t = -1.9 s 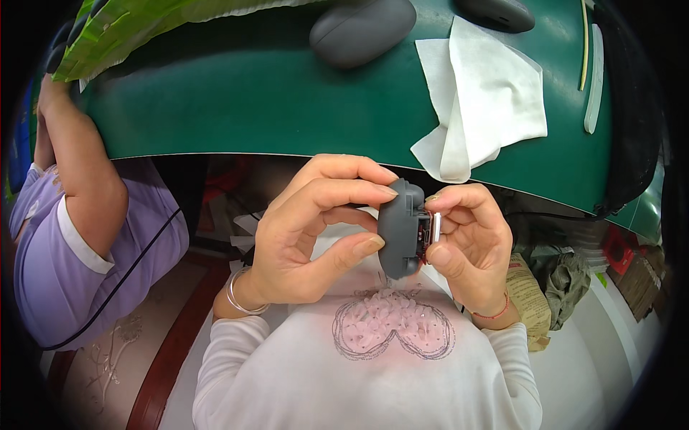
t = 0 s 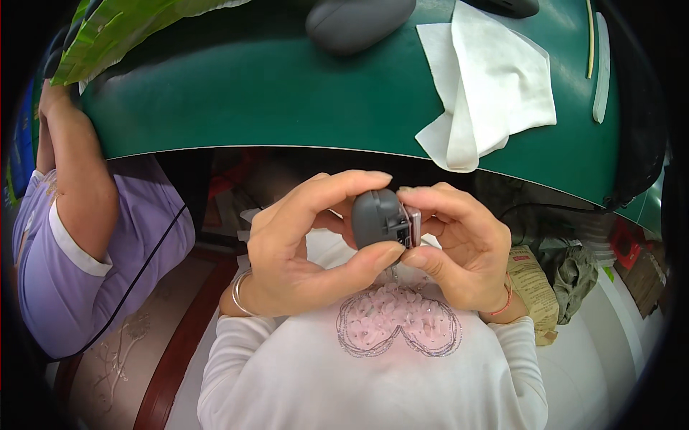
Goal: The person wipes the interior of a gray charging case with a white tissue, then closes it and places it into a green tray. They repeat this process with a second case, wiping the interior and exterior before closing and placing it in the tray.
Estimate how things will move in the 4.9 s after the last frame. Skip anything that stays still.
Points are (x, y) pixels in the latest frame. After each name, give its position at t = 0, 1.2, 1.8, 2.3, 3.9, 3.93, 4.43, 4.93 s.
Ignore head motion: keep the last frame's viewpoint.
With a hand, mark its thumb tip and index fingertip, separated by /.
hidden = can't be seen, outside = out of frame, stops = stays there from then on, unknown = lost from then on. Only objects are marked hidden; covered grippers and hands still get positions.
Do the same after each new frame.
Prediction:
gray charging case body with lid: (382, 220) (355, 206) (339, 204) (338, 211) (411, 165) (403, 166) (404, 160) (401, 172)
gray hollow case bottom shell: (506, 5) (506, 5) (506, 5) (506, 5) (506, 5) (506, 5) (530, 89) (525, 154)
left hand: (370, 247)/(345, 180) (361, 242)/(324, 128) (338, 277)/(317, 140) (293, 265)/(340, 159) (423, 223)/(380, 91) (418, 222)/(370, 91) (421, 221)/(369, 74) (423, 241)/(326, 71)
right hand: (402, 257)/(402, 189) (390, 226)/(373, 170) (393, 208)/(370, 167) (379, 226)/(360, 189) (531, 26)/outside (516, 15)/outside (586, 115)/(526, 22) (570, 182)/(507, 68)

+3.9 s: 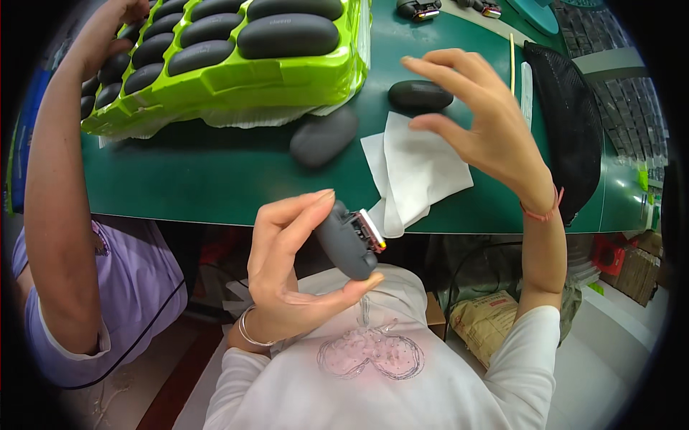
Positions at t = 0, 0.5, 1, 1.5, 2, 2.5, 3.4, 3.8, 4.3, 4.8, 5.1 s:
gray charging case body with lid: (349, 240) (350, 236) (348, 244) (340, 246) (340, 251) (331, 247) (321, 346) (337, 357) (340, 342) (370, 353) (340, 348)
gray hollow case bottom shell: (420, 96) (428, 173) (431, 218) (433, 250) (430, 264) (404, 278) (364, 309) (373, 314) (378, 309) (367, 286) (371, 290)
left hand: (367, 276)/(323, 197) (368, 275)/(324, 184) (369, 287)/(298, 181) (360, 288)/(295, 189) (359, 292)/(302, 198) (357, 293)/(292, 196) (322, 388)/(319, 310) (330, 385)/(329, 330) (350, 371)/(336, 323) (380, 366)/(360, 340) (364, 373)/(326, 312)
right hand: (427, 111)/(416, 68) (449, 186)/(428, 120) (453, 229)/(413, 163) (456, 241)/(375, 201) (451, 252)/(365, 213) (415, 269)/(350, 234) (352, 300)/(312, 261) (361, 306)/(311, 272) (364, 300)/(316, 279) (357, 284)/(325, 234) (360, 282)/(320, 242)

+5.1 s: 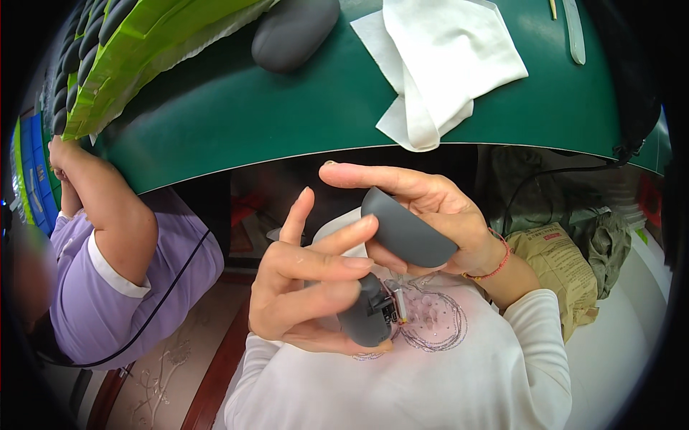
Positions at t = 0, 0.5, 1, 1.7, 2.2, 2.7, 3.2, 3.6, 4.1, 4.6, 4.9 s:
gray charging case body with lid: (367, 312) (384, 294) (371, 309) (318, 317) (326, 319) (355, 322) (347, 273) (310, 269) (352, 244) (354, 237) (360, 231)
gray hollow case bottom shell: (408, 230) (391, 215) (409, 237) (391, 226) (392, 216) (378, 213) (373, 219) (367, 229) (384, 229) (385, 224) (390, 219)
left hand: (401, 340)/(342, 266) (398, 317)/(334, 238) (394, 333)/(326, 234) (363, 350)/(316, 272) (373, 344)/(331, 261) (384, 338)/(346, 255) (374, 332)/(322, 218) (339, 341)/(281, 231) (379, 301)/(336, 199) (380, 288)/(336, 194) (368, 269)/(331, 194)
right hand: (389, 221)/(331, 170) (376, 216)/(340, 151) (385, 231)/(340, 180) (384, 220)/(341, 178) (382, 218)/(343, 175) (377, 213)/(351, 162) (394, 236)/(352, 158) (384, 284)/(348, 165) (395, 270)/(361, 166) (393, 264)/(362, 166) (391, 257)/(362, 164)

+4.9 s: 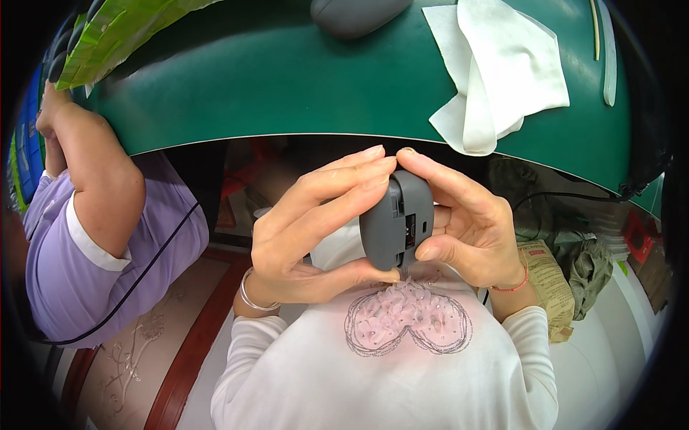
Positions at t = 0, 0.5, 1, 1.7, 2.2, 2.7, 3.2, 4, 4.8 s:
gray charging case body with lid: (384, 224) (390, 214) (385, 217) (390, 211) (389, 212) (407, 198) (413, 205) (418, 216) (400, 233)
gray hollow case bottom shell: (418, 215) (421, 207) (418, 209) (420, 205) (419, 203) (434, 209) (424, 228) (421, 241) (402, 248)
left hand: (378, 263)/(363, 180) (393, 263)/(388, 173) (394, 270)/(391, 170) (383, 246)/(393, 170) (380, 244)/(388, 167) (393, 260)/(383, 157) (402, 236)/(396, 175) (402, 247)/(395, 184) (396, 252)/(392, 203)
right hand: (414, 255)/(401, 154) (418, 242)/(409, 148) (416, 246)/(405, 149) (411, 240)/(409, 146) (407, 240)/(405, 145) (405, 238)/(416, 125) (409, 256)/(425, 158) (405, 282)/(429, 179) (394, 271)/(402, 204)

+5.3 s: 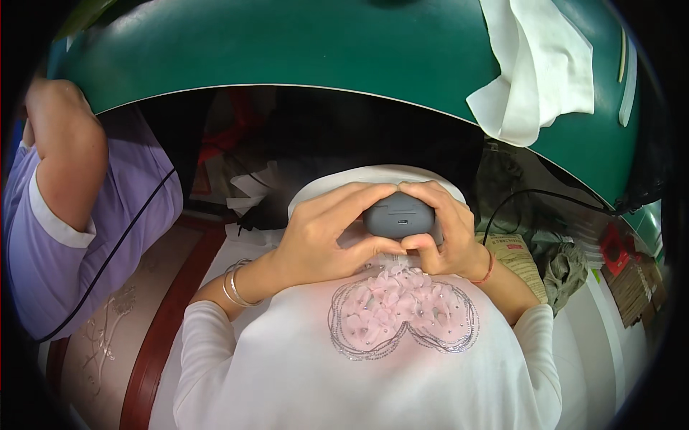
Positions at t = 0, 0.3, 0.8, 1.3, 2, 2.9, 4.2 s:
gray charging case body with lid: (399, 212) (385, 208) (401, 209) (409, 222) (417, 200) (398, 199) (401, 202)
gray hollow case bottom shell: (402, 225) (387, 218) (403, 221) (411, 236) (426, 211) (404, 220) (400, 235)
left hand: (391, 238)/(392, 185) (380, 231)/(382, 185) (395, 235)/(398, 183) (389, 246)/(392, 195) (378, 202)/(396, 171) (371, 198)/(379, 172) (335, 204)/(373, 197)
right hand: (395, 241)/(406, 186) (384, 233)/(388, 185) (401, 245)/(416, 170) (422, 272)/(424, 178) (381, 227)/(404, 144) (395, 236)/(392, 188) (459, 228)/(384, 186)

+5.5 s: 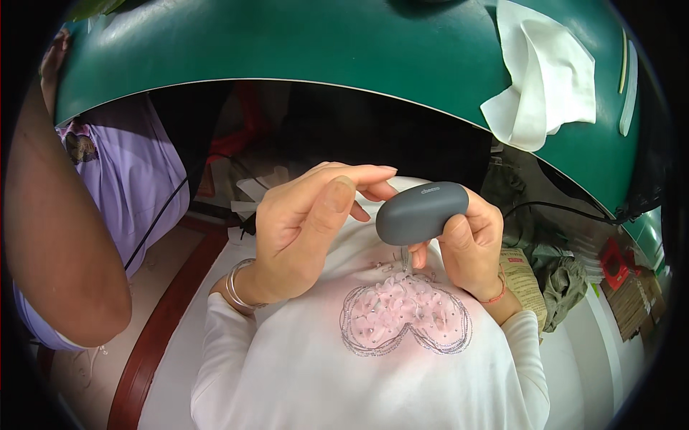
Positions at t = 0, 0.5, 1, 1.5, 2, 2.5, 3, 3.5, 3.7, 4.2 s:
gray charging case body with lid: (421, 212) (437, 207) hidden hidden hidden hidden hidden hidden hidden hidden
gray hollow case bottom shell: (424, 228) (439, 221) hidden hidden hidden hidden hidden hidden hidden hidden
gray closed charging case: (426, 4) (426, 4) (426, 4) (426, 4) (426, 4) (426, 4) (433, 2) (467, 33) hidden hidden
left hand: (322, 181)/(378, 165) (413, 232)/(419, 179) (454, 86)/(457, 88) (385, 57)/(387, 61) (350, 54)/(331, 148) (370, 32)/(338, 136) (374, 12)/(386, 106) (374, 19)/(391, 100) (362, 24)/(382, 97) (378, 33)/(393, 103)
right hand: (446, 223)/(412, 198) (447, 227)/(448, 171) unknown

